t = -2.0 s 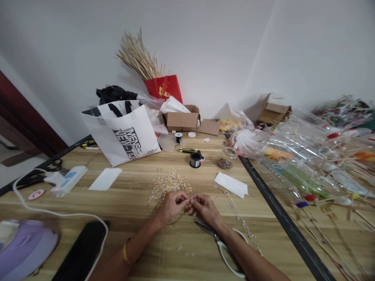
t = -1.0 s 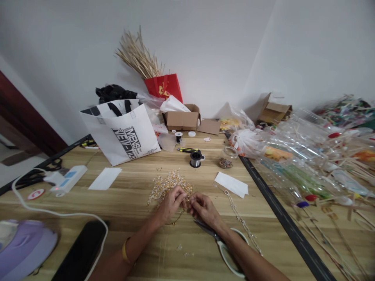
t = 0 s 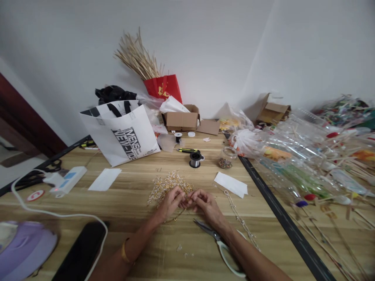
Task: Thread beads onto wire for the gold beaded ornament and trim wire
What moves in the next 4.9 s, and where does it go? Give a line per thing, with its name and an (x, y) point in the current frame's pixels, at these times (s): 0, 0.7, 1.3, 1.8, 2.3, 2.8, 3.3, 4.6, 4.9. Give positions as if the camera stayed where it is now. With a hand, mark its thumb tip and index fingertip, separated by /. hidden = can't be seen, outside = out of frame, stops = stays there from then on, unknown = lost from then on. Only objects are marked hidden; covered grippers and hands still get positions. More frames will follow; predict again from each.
left hand: (187, 193)/(184, 198) (188, 197)/(186, 202) (191, 199)/(188, 203) (192, 204)/(189, 206) (191, 204)/(188, 207) (191, 200)/(187, 201) (190, 199)/(187, 204) (188, 203)/(186, 207) (188, 207)/(187, 208)
right hand: (194, 197)/(193, 201) (190, 200)/(191, 204) (188, 202)/(188, 207) (190, 198)/(191, 202) (189, 200)/(189, 201) (188, 202)/(190, 205) (189, 201)/(191, 205) (191, 204)/(187, 208) (190, 204)/(188, 208)

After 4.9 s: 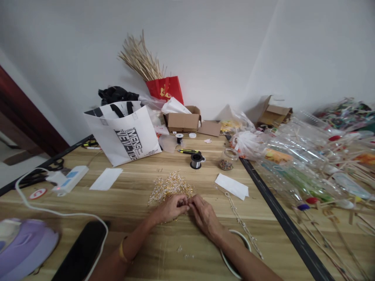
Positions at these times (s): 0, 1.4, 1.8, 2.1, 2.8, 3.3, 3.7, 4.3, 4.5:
gold beaded wire strand: (178, 217) (179, 215) (180, 215) (179, 215) (178, 217) (188, 204) (188, 204) (178, 217) (179, 217)
left hand: (189, 208)/(187, 209) (190, 201)/(188, 208) (191, 201)/(189, 207) (191, 201)/(189, 208) (188, 203)/(189, 205) stops

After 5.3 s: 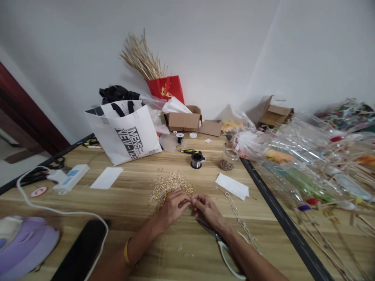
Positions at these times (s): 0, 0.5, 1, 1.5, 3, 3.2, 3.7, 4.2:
gold beaded wire strand: (189, 205) (188, 205) (180, 214) (181, 213) (178, 216) stops
left hand: (191, 202)/(191, 205) (191, 201)/(191, 205) (191, 199)/(186, 201) (188, 195)/(184, 197) (186, 197)/(184, 200) (187, 200)/(185, 201) (186, 199)/(183, 201) (185, 194)/(182, 197)

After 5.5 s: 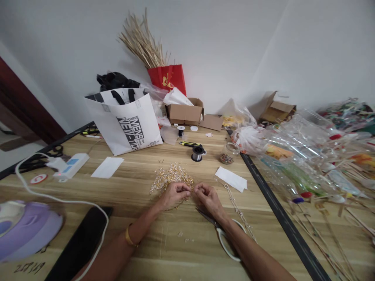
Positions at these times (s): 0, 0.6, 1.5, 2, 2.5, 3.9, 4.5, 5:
white-handled scissors: (217, 228) (217, 228) (217, 228) (212, 225) (207, 223) (200, 211) (201, 215) (214, 229)
right hand: (194, 189)/(195, 193) (195, 190)/(196, 195) (230, 234)/(220, 221) unknown

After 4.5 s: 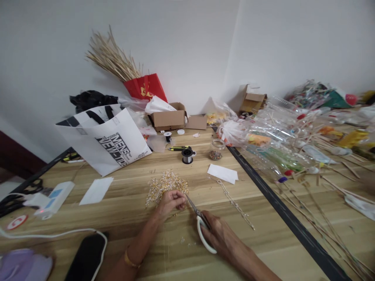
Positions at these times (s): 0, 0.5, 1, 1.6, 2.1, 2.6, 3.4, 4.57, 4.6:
white-handled scissors: (199, 217) (212, 228) (217, 231) (217, 231) (217, 231) (217, 231) (218, 229) (200, 215) (200, 214)
right hand: (202, 225)/(199, 226) (224, 238)/(211, 228) unknown

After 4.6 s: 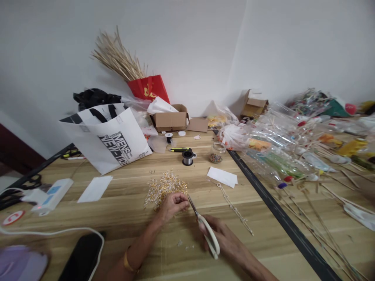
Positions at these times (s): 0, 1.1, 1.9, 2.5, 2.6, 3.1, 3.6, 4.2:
gold beaded wire strand: (175, 215) (176, 216) (176, 215) (178, 213) (178, 212) (174, 216) (176, 215) (181, 199)
white-handled scissors: (199, 217) (203, 225) (210, 238) stops
left hand: (192, 204)/(189, 204) (191, 205)/(188, 204) (190, 203)/(188, 202) (186, 203)/(185, 197) (185, 203)/(184, 198) (181, 198)/(179, 195) (177, 194)/(176, 191) (172, 188)/(170, 186)
right hand: (199, 224)/(200, 232) (202, 232)/(204, 239) (202, 225)/(199, 218) (187, 201)/(188, 203) (187, 201)/(189, 202) (188, 201)/(189, 204) (191, 200)/(190, 199) (200, 193)/(199, 197)

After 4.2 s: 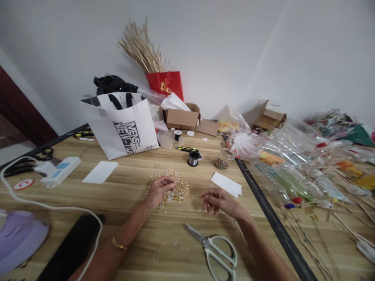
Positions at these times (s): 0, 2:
gold beaded wire strand: (183, 198) (189, 203)
left hand: (175, 185)/(173, 183) (177, 194)/(175, 191)
right hand: (204, 196)/(201, 199) (213, 209)/(209, 208)

